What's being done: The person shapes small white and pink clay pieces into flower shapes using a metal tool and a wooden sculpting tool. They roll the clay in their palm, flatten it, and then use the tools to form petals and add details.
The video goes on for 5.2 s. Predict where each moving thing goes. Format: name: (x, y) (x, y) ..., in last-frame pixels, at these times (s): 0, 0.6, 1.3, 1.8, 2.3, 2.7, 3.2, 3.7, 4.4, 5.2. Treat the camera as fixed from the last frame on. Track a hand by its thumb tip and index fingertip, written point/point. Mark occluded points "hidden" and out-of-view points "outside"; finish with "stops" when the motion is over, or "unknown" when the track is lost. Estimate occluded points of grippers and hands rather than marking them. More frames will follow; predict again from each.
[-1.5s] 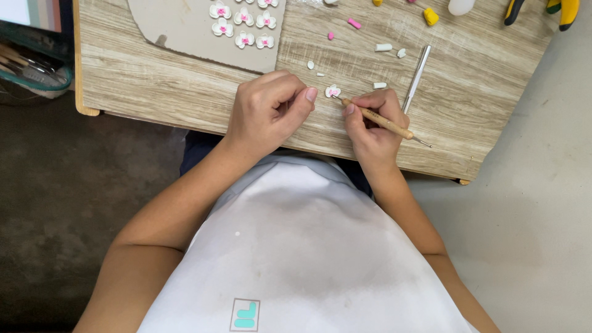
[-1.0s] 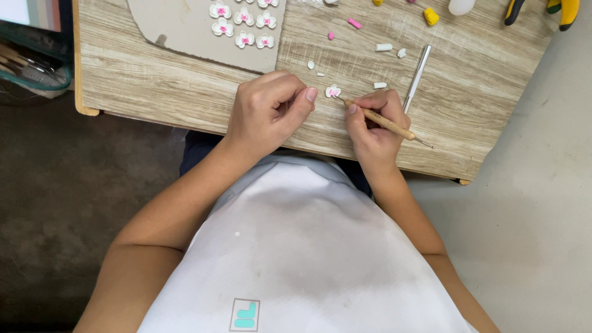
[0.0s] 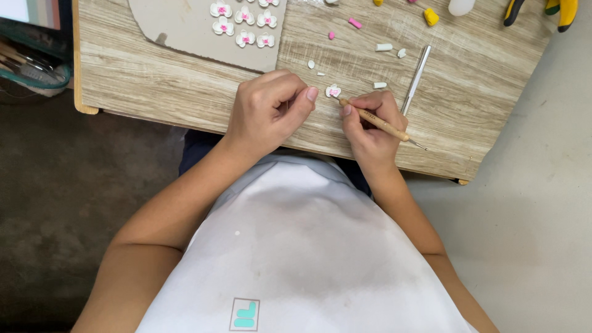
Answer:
wooden dotting tool: (378, 122) (381, 122) (379, 121) (380, 120) (388, 124) (408, 127) (361, 108) (365, 94) stops
short pink clay roll: (355, 23) (355, 23) (355, 23) (355, 23) (355, 23) (355, 23) (355, 23) (355, 23) (356, 19) (372, 101)
right hand: (348, 102)/(356, 105) (350, 102)/(358, 103) (350, 99)/(357, 102) (350, 101)/(358, 102) (358, 104)/(364, 105) (402, 115)/(411, 112) (360, 121)/(355, 117) (375, 115)/(356, 98) (356, 35)/(362, 14) (373, 107)/(373, 102)

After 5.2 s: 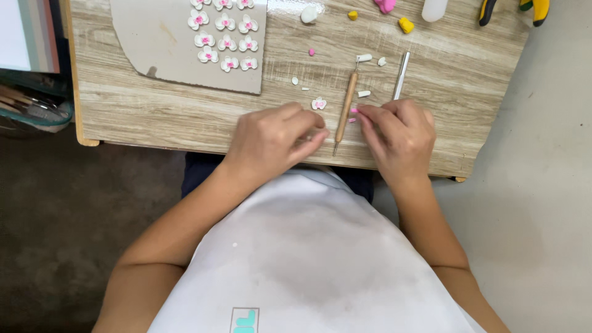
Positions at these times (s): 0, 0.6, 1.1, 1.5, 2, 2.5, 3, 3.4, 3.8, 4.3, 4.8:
wooden dotting tool: (347, 105) (341, 101) (341, 100) (302, 81) (285, 77) (283, 78) (289, 76) stops
silver craft knife: (397, 92) (397, 92) (397, 92) (397, 92) (396, 95) (440, 114) (377, 155) (375, 155) (374, 154) (369, 156) (358, 161)
short pink clay roll: (356, 110) (365, 112) (357, 111) (340, 110) stops
tiny pink clay slice: hidden hidden hidden hidden hidden hidden hidden hidden hidden (335, 112) (324, 121)
left hand: (325, 130)/(319, 127) (338, 143)/(336, 132) (327, 133)/(338, 119) (304, 127)/(299, 125) (288, 120)/(280, 122) (289, 121)/(280, 121) (295, 108)/(285, 113) stops
right hand: (359, 115)/(358, 110) (370, 113)/(369, 107) (363, 112)/(362, 108) (348, 110)/(346, 108) (390, 102)/(396, 97) (423, 114)/(427, 117) (358, 146)/(374, 148) (358, 141)/(372, 153) (358, 141)/(370, 152) (357, 143)/(366, 152) (348, 154)/(355, 161)

